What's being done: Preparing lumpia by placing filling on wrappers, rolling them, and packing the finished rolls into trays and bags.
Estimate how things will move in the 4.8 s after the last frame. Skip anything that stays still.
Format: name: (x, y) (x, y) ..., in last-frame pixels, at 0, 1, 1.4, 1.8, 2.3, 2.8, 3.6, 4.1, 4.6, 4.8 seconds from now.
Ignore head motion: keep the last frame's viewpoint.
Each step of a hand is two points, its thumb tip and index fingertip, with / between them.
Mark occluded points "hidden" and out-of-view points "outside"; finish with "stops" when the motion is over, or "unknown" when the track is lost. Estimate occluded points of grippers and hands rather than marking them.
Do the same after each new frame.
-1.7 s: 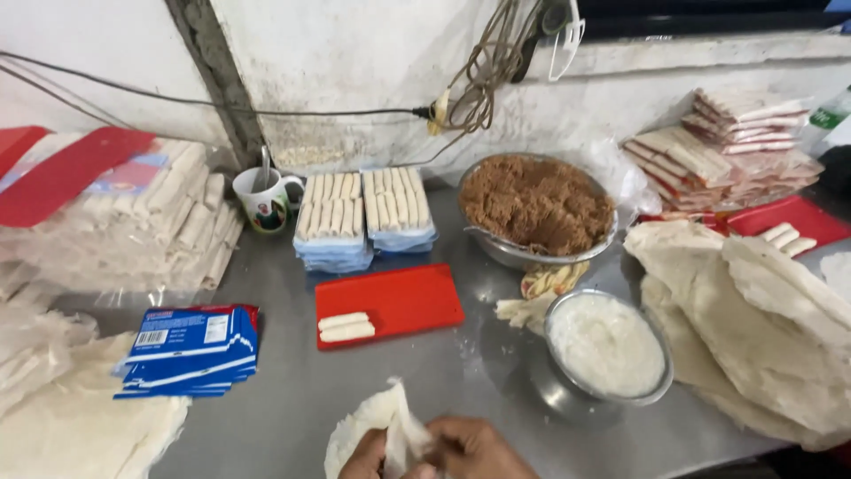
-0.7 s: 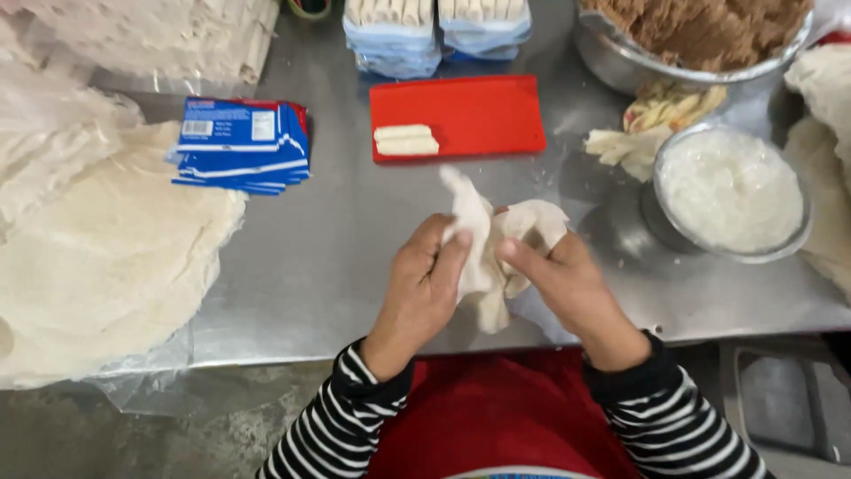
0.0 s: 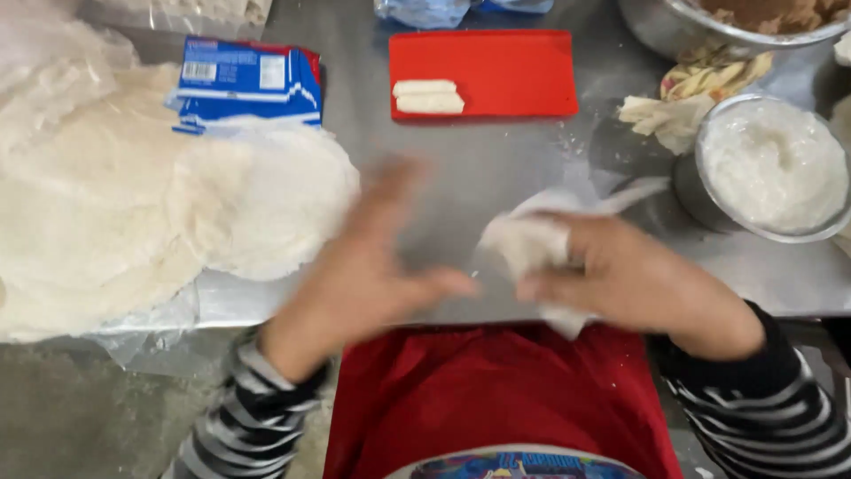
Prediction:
lumpia wrapper (made into a roll): (545, 246) (490, 222) (491, 225) (476, 241) (486, 221) (488, 222) (491, 237) stops
left hand: (453, 265)/(411, 167) (504, 283)/(505, 225) (451, 281)/(448, 259) (450, 281)/(446, 254) (454, 279)/(445, 257) (453, 280)/(447, 257) (455, 289)/(450, 260) (457, 292)/(439, 277) stops
right hand: (527, 278)/(503, 231) (671, 188)/(704, 142) (580, 194)/(587, 151) (459, 228)/(452, 159) (560, 179)/(556, 150) (549, 202)/(564, 147) (477, 202)/(481, 137) outside outside outside

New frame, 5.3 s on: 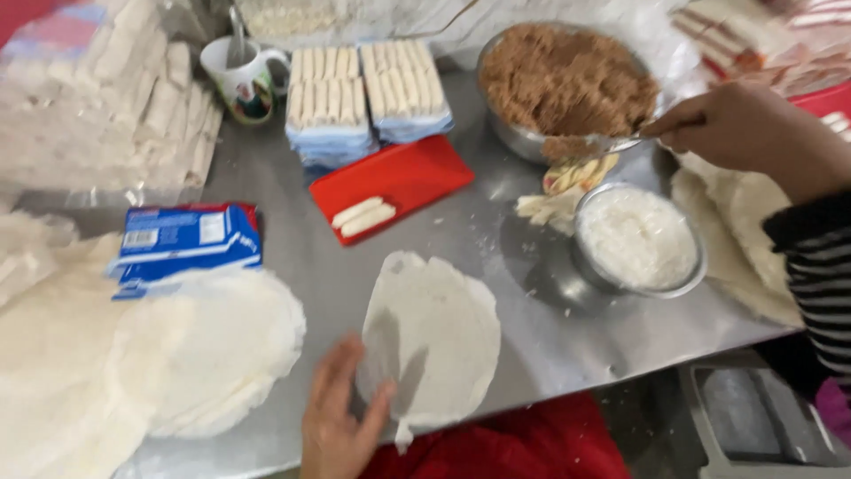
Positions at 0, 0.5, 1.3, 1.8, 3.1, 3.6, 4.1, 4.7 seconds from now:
lumpia wrapper (made into a roll): (429, 339) (425, 319) (434, 339) (438, 339) (437, 299) (432, 305) (434, 309) (436, 348)
metal fork: (614, 140) (504, 322) (634, 120) (548, 210) hidden (629, 144) stops
left hand: (390, 388)/(356, 348) (449, 376)/(437, 335) (413, 430)/(392, 391) (409, 393)/(384, 352) (392, 323)/(389, 319) (430, 368)/(428, 342) (412, 356)/(406, 335) (385, 408)/(404, 384)
right hand: (670, 140)/(647, 135) (545, 309)/(514, 309) (700, 108)/(684, 124) (615, 192)/(591, 192) (523, 205)/(521, 204) (460, 365)/(442, 342) (477, 340)/(476, 329) (509, 364)/(493, 358)

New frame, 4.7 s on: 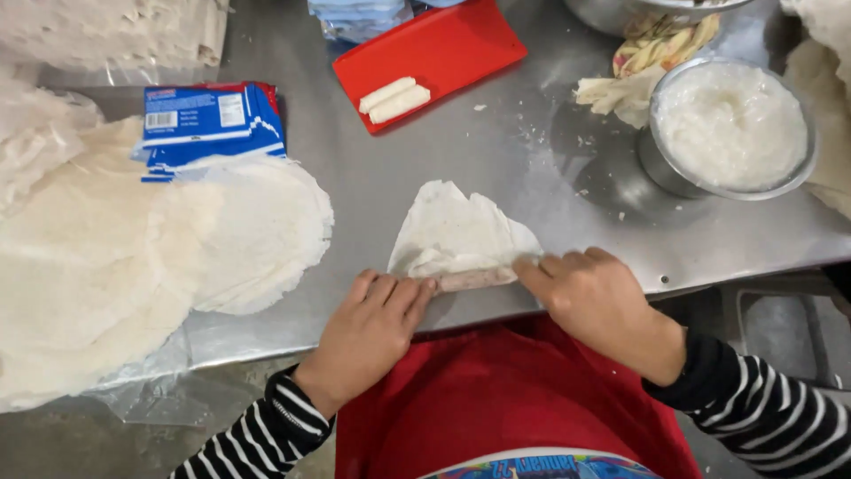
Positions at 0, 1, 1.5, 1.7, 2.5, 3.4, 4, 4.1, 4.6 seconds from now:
lumpia wrapper (made into a roll): (465, 250) (455, 235) (453, 231) (448, 231) (451, 230) (446, 241) (451, 237) (457, 236) (457, 221)
left hand: (410, 305)/(430, 284) (479, 295)/(472, 259) (490, 304)/(479, 264) (491, 304)/(478, 265) (494, 310)/(480, 267) (500, 311)/(484, 274) (508, 334)/(456, 260) (492, 329)/(464, 274) (457, 248)/(453, 235)
right hand: (544, 270)/(526, 263) (657, 177)/(680, 142) (484, 247)/(458, 179) (475, 232)/(451, 178) (461, 208)/(457, 154) (440, 246)/(412, 198) (479, 285)/(483, 264) (482, 288)/(485, 285) (468, 239)/(482, 236)

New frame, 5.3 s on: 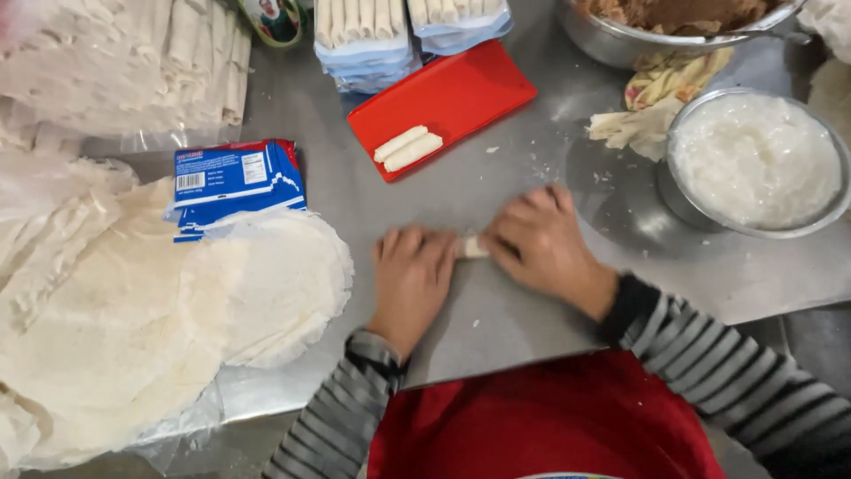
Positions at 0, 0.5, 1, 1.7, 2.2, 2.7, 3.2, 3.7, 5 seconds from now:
lumpia wrapper (made into a roll): (471, 247) (458, 220) (417, 117) (393, 140) stops
round white lumpia wrapper: (269, 287) (269, 287) (269, 287) (269, 287) (406, 282) (488, 262) (495, 253) (505, 269) (504, 293)
left hand: (457, 248)/(451, 236) (453, 225)/(455, 207) (399, 161)/(356, 147) (418, 212)/(360, 167) (370, 271)/(374, 283) (431, 286)/(434, 268) (461, 288)/(445, 259) (471, 285)/(476, 263) (452, 269)/(460, 259)
right hand: (483, 245)/(495, 242) (478, 219)/(471, 210) (444, 127)/(436, 109) (480, 155)/(460, 104) (536, 321)/(526, 251) (503, 322)/(493, 278) (470, 294)/(466, 286) (493, 283)/(488, 246) (515, 296)/(496, 280)

